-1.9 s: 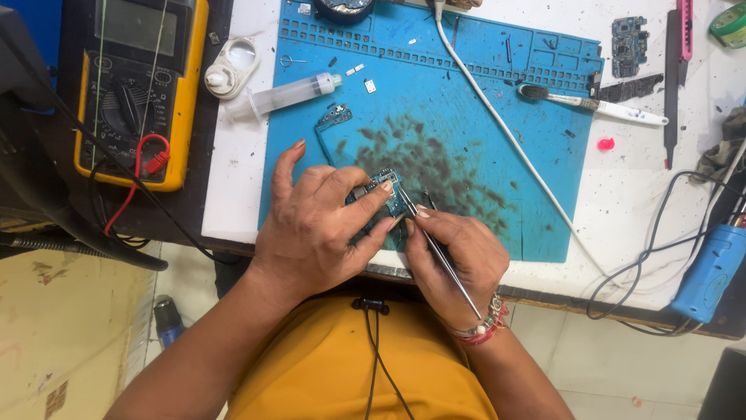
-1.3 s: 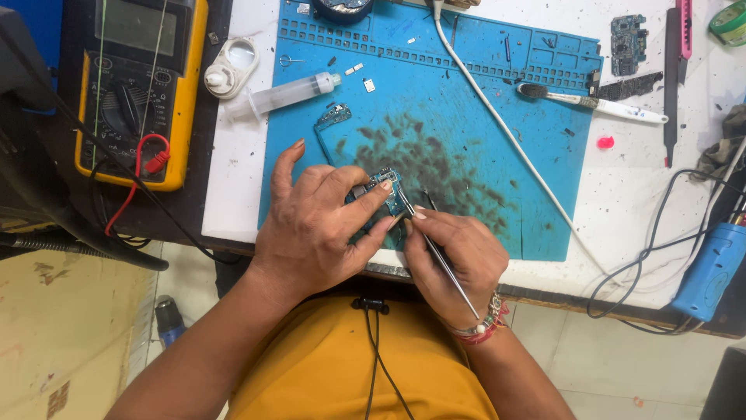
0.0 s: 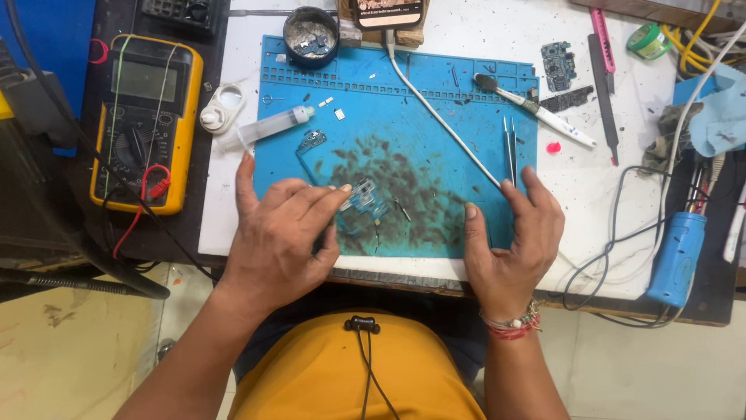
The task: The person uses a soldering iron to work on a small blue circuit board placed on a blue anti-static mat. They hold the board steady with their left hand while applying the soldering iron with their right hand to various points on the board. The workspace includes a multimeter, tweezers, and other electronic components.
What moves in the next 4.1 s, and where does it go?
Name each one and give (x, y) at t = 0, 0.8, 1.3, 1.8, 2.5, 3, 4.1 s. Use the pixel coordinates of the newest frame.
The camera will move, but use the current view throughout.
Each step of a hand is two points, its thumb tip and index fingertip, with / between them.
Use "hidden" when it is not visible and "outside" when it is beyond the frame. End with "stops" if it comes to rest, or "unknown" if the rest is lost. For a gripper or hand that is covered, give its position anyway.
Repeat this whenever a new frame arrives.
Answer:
small blue circuit board: (364, 196) (365, 180) (365, 179) (355, 182) (359, 190) stops
left hand: (331, 229)/(347, 188) (374, 226)/(371, 201) (340, 245)/(331, 222) (355, 270)/(351, 252) (346, 219)/(333, 163) (344, 222)/(334, 174) (342, 221)/(334, 174)
right hand: (471, 206)/(506, 181) (590, 209)/(608, 187) unknown

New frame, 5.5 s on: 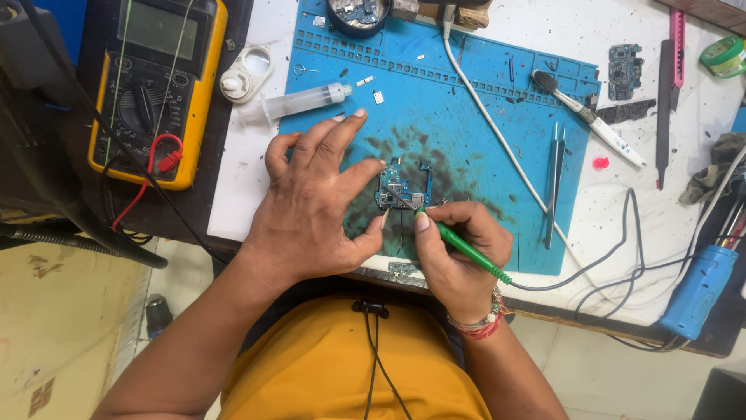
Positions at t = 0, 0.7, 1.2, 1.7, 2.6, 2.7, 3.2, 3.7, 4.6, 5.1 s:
small blue circuit board: (401, 188) (400, 187) (405, 189) (405, 189) (403, 203) stops
green soldering iron: (455, 240) (454, 240) (472, 242) (476, 245) (493, 228) (488, 229) (479, 231) stops
left hand: (378, 223)/(374, 168) (378, 222)/(373, 168) (388, 180)/(378, 124) unknown
right hand: (424, 214)/(433, 214) (423, 215)/(433, 217) (441, 215)/(449, 214) (448, 219)/(457, 214) (471, 216)/(473, 205) (466, 216)/(469, 208) (455, 219)/(459, 211) (450, 221)/(453, 214) stops

